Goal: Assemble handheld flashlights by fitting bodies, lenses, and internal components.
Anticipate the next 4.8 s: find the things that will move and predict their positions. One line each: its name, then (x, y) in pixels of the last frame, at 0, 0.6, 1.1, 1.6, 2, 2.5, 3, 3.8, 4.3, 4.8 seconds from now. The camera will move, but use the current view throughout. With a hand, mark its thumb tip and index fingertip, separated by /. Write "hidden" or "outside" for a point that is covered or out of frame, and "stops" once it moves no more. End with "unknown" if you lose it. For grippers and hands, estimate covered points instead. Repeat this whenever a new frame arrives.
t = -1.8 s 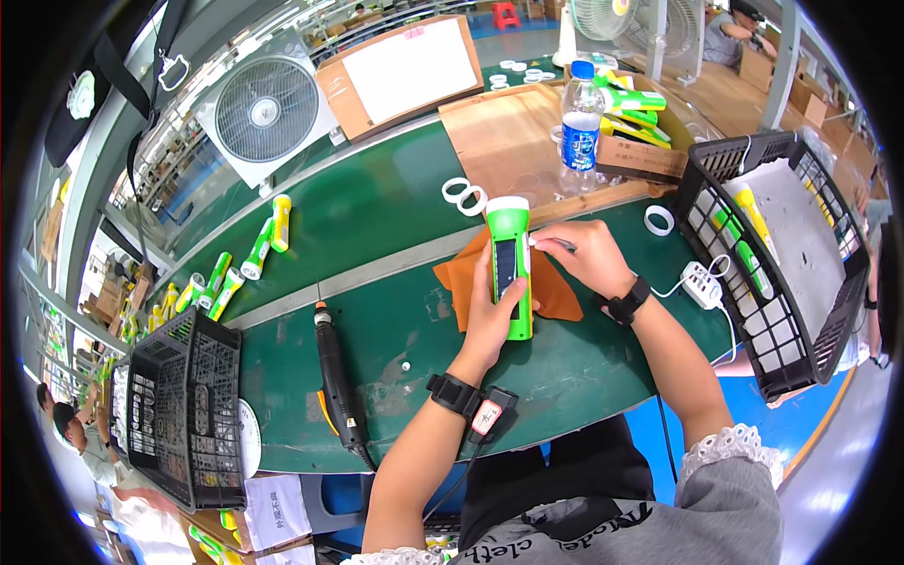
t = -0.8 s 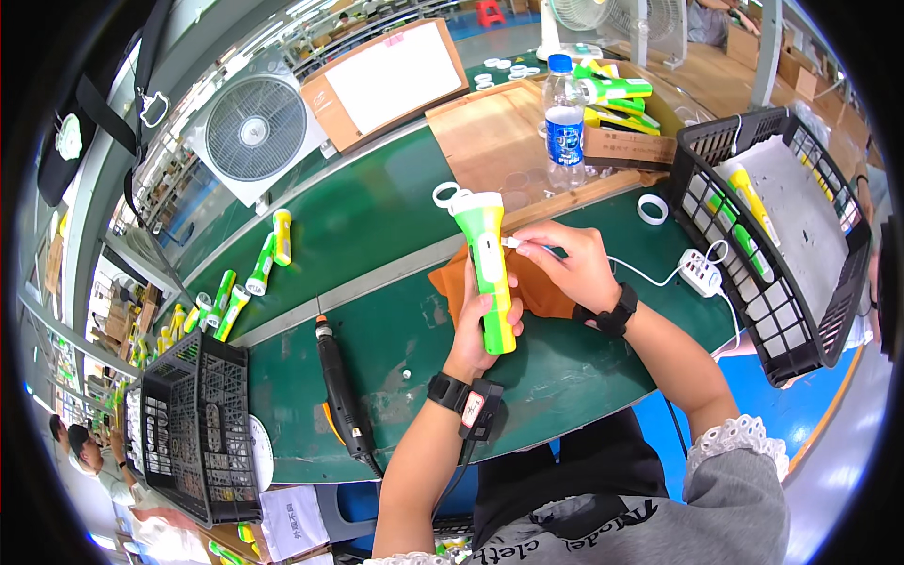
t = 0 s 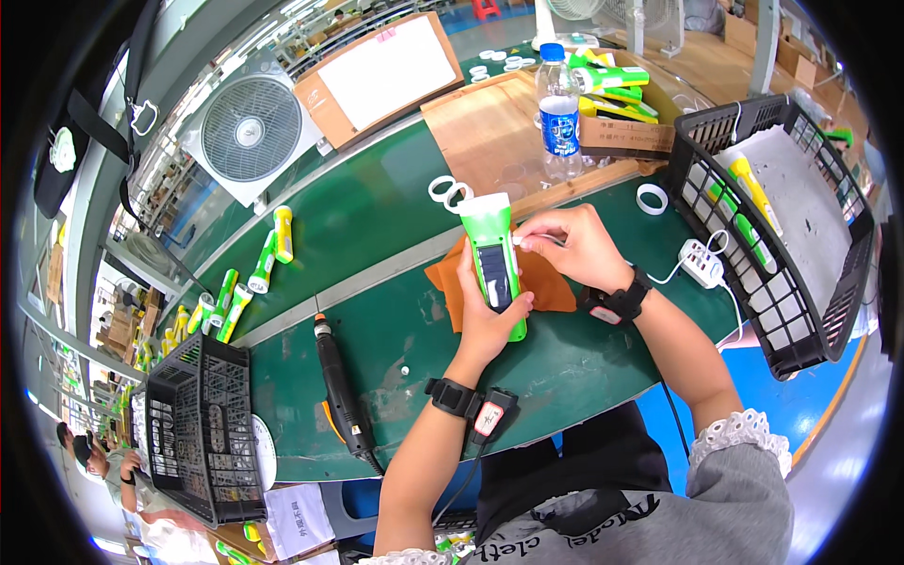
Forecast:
green and yellow flashlight: (496, 266) (503, 261) (453, 261) (464, 259) (474, 237) (756, 180) hidden hidden hidden hidden
green and yellow flashlight: (284, 234) (284, 234) (284, 234) (284, 234) (284, 234) (284, 234) (284, 234) (318, 204) (323, 202) (433, 274)
white charging cable: (646, 274) (625, 263) (595, 257) (619, 249) stops
left hand: (529, 294)/(473, 236) (533, 290)/(480, 237) (443, 268)/(450, 248) (452, 260)/(475, 237) (487, 265)/(465, 239) (528, 270)/(535, 269) (542, 268)/(540, 272) (508, 285)/(508, 281) (551, 292)/(547, 290) (437, 256)/(465, 240)
right hand: (525, 241)/(520, 233) (520, 235)/(522, 239) (553, 215)/(565, 219) (508, 296)/(485, 287) (512, 280)/(516, 247) (767, 197)/(777, 182) (685, 105)/(678, 87) (338, 215)/(334, 205) (335, 206)/(336, 209) (472, 280)/(465, 256)

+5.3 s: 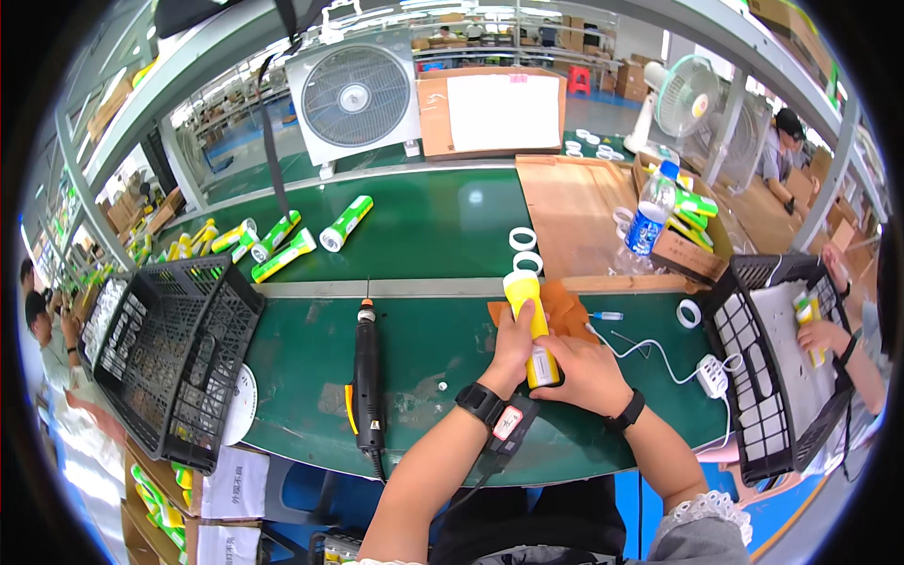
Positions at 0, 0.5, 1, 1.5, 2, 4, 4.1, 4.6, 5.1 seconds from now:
green and yellow flashlight: (533, 329) (537, 337) (540, 324) (541, 332) (548, 328) (653, 380) (719, 272) hidden hidden
left hand: (527, 300)/(535, 306) (526, 299)/(538, 311) (541, 308)/(540, 294) (539, 307)/(541, 303) (548, 321)/(543, 298) (555, 318)/(560, 302) (544, 316)/(551, 308) (564, 319)/(569, 323) (583, 365)/(584, 355)
right hand: (537, 393)/(542, 347) (542, 413)/(551, 386) (551, 396)/(564, 362) (584, 342)/(591, 330) (582, 318)/(576, 304) (616, 331)/(639, 311) (676, 298)/(695, 286) (762, 342)/(756, 334) (371, 249)/(352, 239)

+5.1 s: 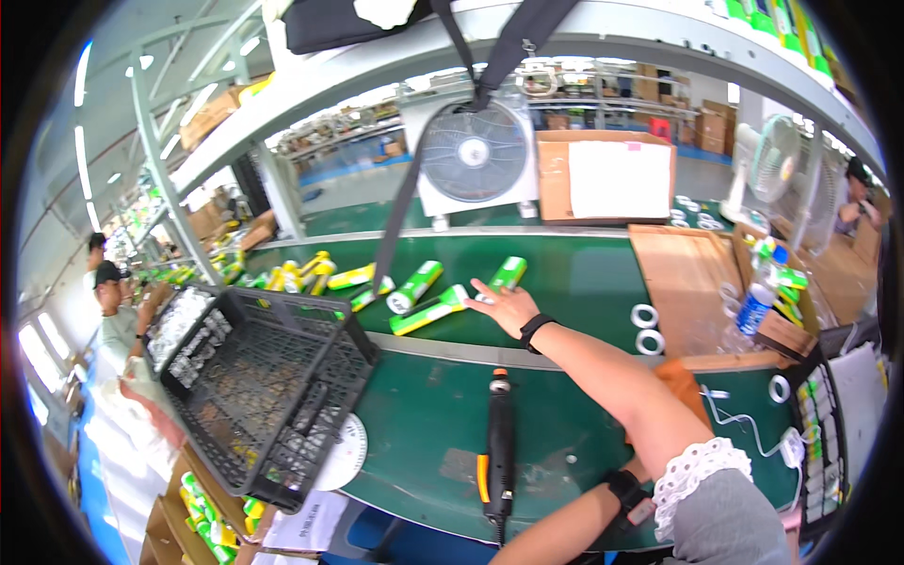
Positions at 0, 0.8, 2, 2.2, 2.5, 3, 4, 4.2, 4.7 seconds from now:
green and yellow flashlight: (504, 277) (678, 414) (670, 407) (676, 413) (674, 414) (672, 413) (682, 404) (678, 402) (651, 386)
white charging cable: (744, 418) (744, 418) (744, 418) (744, 418) (744, 418) (751, 417) (769, 437) (764, 427) (751, 438)
left hand: (687, 435)/(688, 426) (679, 385)/(684, 382) (668, 375)/(672, 378) (668, 378)/(670, 380) (671, 386)/(670, 385) (672, 391)/(671, 389) (690, 423)/(675, 371) (686, 418)/(671, 372) (638, 374)/(661, 376)
right hand: (496, 311)/(478, 299) (659, 359)/(685, 357) (673, 503)/(682, 485) (666, 501)/(679, 475) (668, 450)/(682, 436) (690, 385)/(696, 376) (705, 394)/(696, 385) (705, 390)/(698, 381) (687, 410)/(686, 394)

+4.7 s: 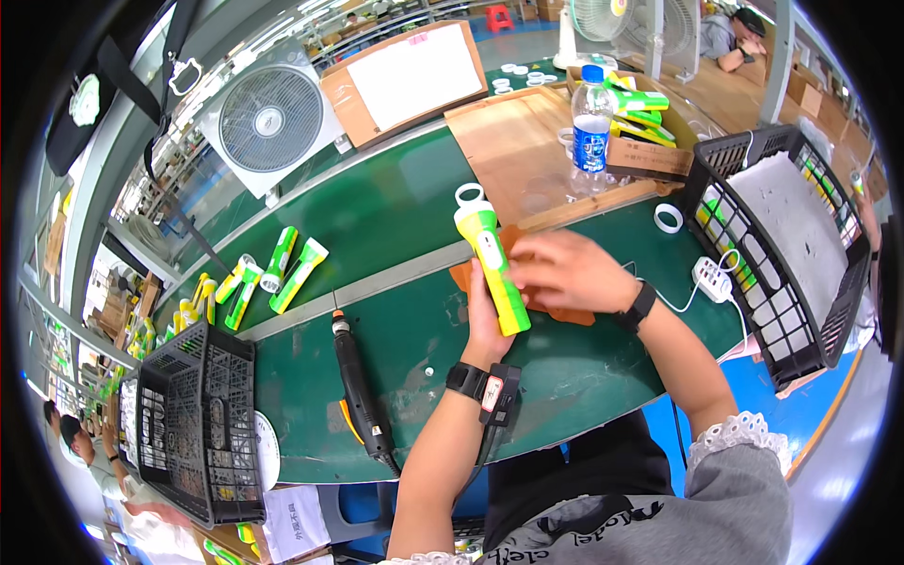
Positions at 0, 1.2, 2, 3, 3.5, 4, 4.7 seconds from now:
green and yellow flashlight: (298, 275) (298, 275) (328, 260) (510, 283) (513, 295) (508, 292) (519, 286)
left hand: (472, 262)/(504, 253) (509, 259)/(528, 254) (549, 266)/(552, 261) (504, 261)/(517, 254) (505, 264)/(521, 267) (500, 254)/(515, 258) (518, 268)/(519, 256)
right hand: (539, 282)/(524, 266) (764, 229)/(770, 221) (364, 255)/(345, 233) (502, 255)/(501, 227) (530, 346)/(537, 330) (551, 382)/(543, 345) (560, 269)/(565, 256)

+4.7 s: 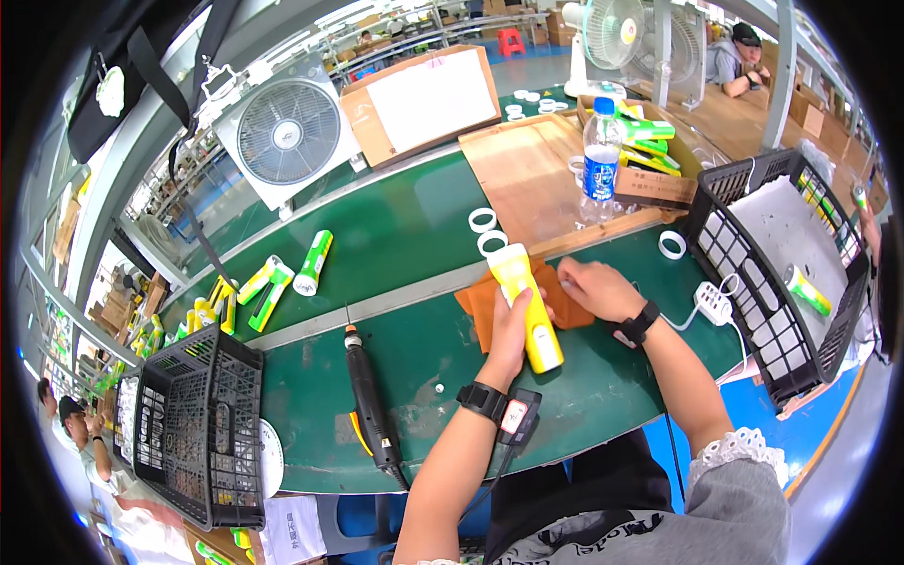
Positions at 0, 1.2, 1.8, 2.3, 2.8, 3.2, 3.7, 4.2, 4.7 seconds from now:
green and yellow flashlight: (527, 308) (499, 290) (548, 240) (603, 189) (783, 190) hidden hidden hidden hidden
green and yellow flashlight: (314, 261) (314, 261) (314, 261) (321, 259) (321, 229) (441, 288) (513, 328) (514, 322) (505, 317)
white charging cable: (664, 316) (675, 318) (640, 297) stops
left hand: (526, 291)/(526, 280) (465, 277)/(488, 269) (481, 272)/(490, 260) (322, 277)/(299, 254) (324, 214)/(298, 196) (406, 243)/(435, 250) (504, 298)/(516, 301) (512, 297)/(511, 294) (490, 283)/(499, 282)
right hand: (565, 292)/(570, 280) (576, 277)/(565, 272) (553, 281)/(572, 243) (597, 275)/(596, 225) (787, 246)/(804, 232) (758, 257)/(743, 251) (526, 358)/(535, 335) (534, 382)/(528, 337) (558, 383)/(542, 345)

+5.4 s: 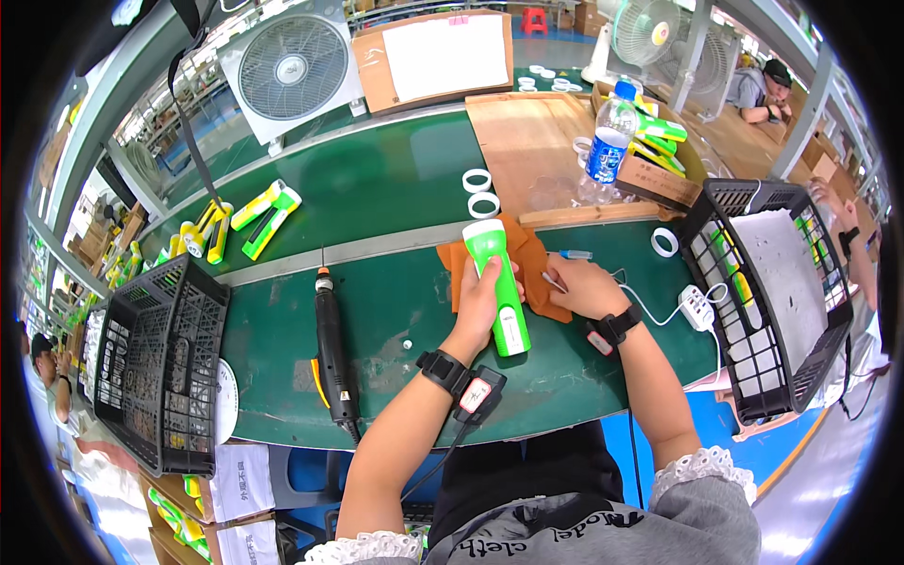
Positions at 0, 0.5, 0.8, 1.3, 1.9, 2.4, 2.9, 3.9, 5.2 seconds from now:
green and yellow flashlight: (497, 287) (521, 281) (523, 285) (521, 280) (486, 273) (517, 210) (761, 214) hidden hidden
green and yellow flashlight: (271, 223) (271, 223) (271, 223) (271, 223) (271, 223) (271, 223) (271, 223) (492, 283) (487, 291)
left hand: (498, 258)/(502, 255) (533, 289)/(500, 239) (540, 293)/(506, 245) (504, 265)/(497, 244) (456, 251)/(490, 244) (480, 240)/(469, 217) (288, 252)/(268, 231) (489, 248)/(498, 255) (475, 252)/(483, 251)
right hand: (555, 279)/(560, 272) (541, 269)/(533, 254) (546, 270)/(543, 261) (550, 262)/(547, 253) (517, 324)/(502, 312) (515, 292)/(526, 255) (740, 285)/(757, 267) (626, 239)/(611, 217) (533, 383)/(521, 322)

